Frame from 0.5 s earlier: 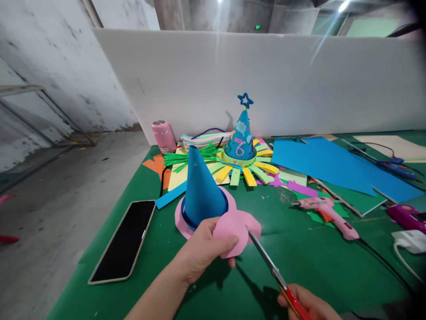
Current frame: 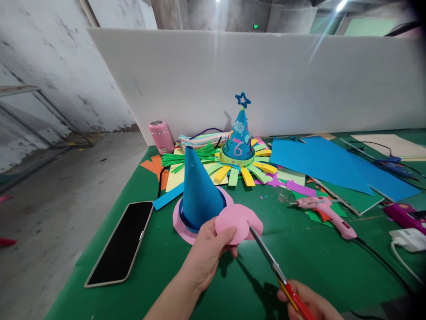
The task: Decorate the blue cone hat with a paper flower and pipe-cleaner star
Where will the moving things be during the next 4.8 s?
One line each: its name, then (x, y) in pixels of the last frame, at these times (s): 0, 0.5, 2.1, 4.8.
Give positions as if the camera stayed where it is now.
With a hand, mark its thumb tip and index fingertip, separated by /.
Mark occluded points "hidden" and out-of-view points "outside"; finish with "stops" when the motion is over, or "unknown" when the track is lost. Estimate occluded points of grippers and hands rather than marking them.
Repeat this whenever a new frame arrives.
red and yellow scissors: hidden (316, 250) (293, 235) (273, 256)
pink paper circle: (238, 224) (264, 221) (267, 218) (267, 218)
long blue paper strip: (169, 196) (169, 196) hidden (224, 226)
left hand: (239, 226)/(242, 226) (264, 220)/(264, 219) unknown

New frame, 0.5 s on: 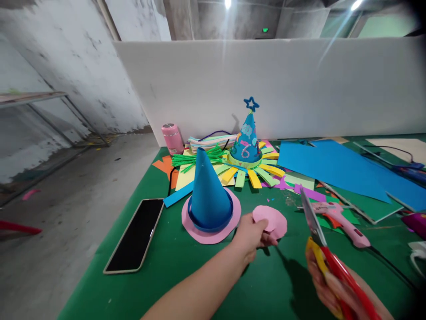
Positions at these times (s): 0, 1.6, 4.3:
red and yellow scissors: (323, 253) (299, 237) (278, 256)
long blue paper strip: (179, 195) hidden (232, 220)
right hand: (313, 267)/(304, 256) (282, 245)/(280, 233) (287, 296)/(268, 266)

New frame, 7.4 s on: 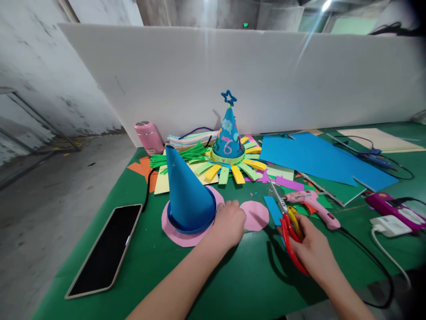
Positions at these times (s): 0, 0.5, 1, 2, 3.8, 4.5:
red and yellow scissors: (286, 220) (267, 215) (259, 209) (253, 211) (282, 256) (281, 260)
small blue paper square: hidden hidden hidden (234, 224) (227, 219) (225, 219)
left hand: (241, 222)/(240, 221) (242, 226)/(240, 221) (242, 223)/(243, 225) (231, 222)/(231, 234) (222, 216)/(221, 226) (221, 218)/(223, 225)
right hand: (284, 233)/(286, 219) (259, 224)/(260, 215) (252, 216)/(254, 211) (236, 221)/(245, 214) (288, 281)/(277, 249) (289, 282)/(275, 251)

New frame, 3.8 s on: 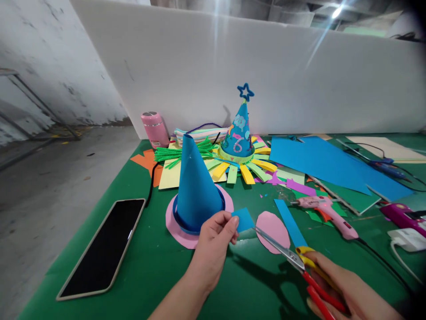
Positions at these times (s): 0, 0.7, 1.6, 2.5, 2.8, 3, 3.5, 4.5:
red and yellow scissors: (303, 266) (301, 270) (300, 268) (297, 268) stops
right hand: (311, 295)/(296, 257) (311, 296)/(294, 260) (305, 291)/(291, 261) (301, 292)/(293, 287) (301, 293)/(292, 287) (303, 298)/(286, 272) (307, 296)/(290, 265) (302, 300)/(286, 280)

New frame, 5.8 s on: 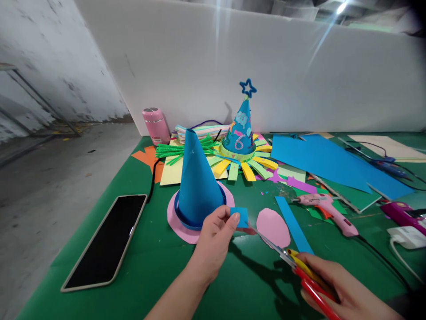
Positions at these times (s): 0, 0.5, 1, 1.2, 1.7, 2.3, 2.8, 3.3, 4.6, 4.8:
red and yellow scissors: (295, 265) (296, 268) (298, 269) (299, 269) (298, 270) stops
right hand: (301, 292)/(284, 270) (307, 292)/(293, 265) unknown

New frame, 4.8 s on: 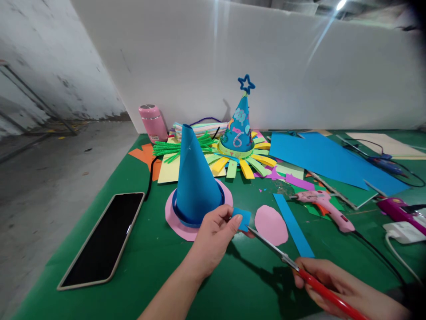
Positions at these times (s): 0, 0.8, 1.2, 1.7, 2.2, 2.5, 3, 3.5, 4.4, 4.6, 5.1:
red and yellow scissors: (296, 268) (304, 233) (275, 211) (273, 210) (274, 207) (283, 210) (274, 210) (284, 236) (286, 267) stops
small blue paper square: (242, 220) (240, 216) (243, 218) (246, 221) (246, 221) (245, 220) (250, 227) (240, 214) (235, 214) stops
left hand: (244, 216)/(239, 228) (240, 213)/(241, 225) (243, 216)/(246, 227) (246, 222)/(249, 239) (244, 222)/(243, 238) (245, 218)/(246, 230) (254, 223)/(252, 235) (238, 212)/(242, 221) (236, 210)/(237, 218) stops
right hand: (303, 290)/(298, 288) (290, 250)/(289, 248) (253, 223)/(260, 218) (251, 222)/(260, 216) (258, 220)/(267, 216) (267, 226)/(277, 215) (256, 221)/(264, 215) (286, 255)/(278, 236) (300, 287)/(285, 273) (299, 288)/(285, 268) (296, 288)/(282, 268)

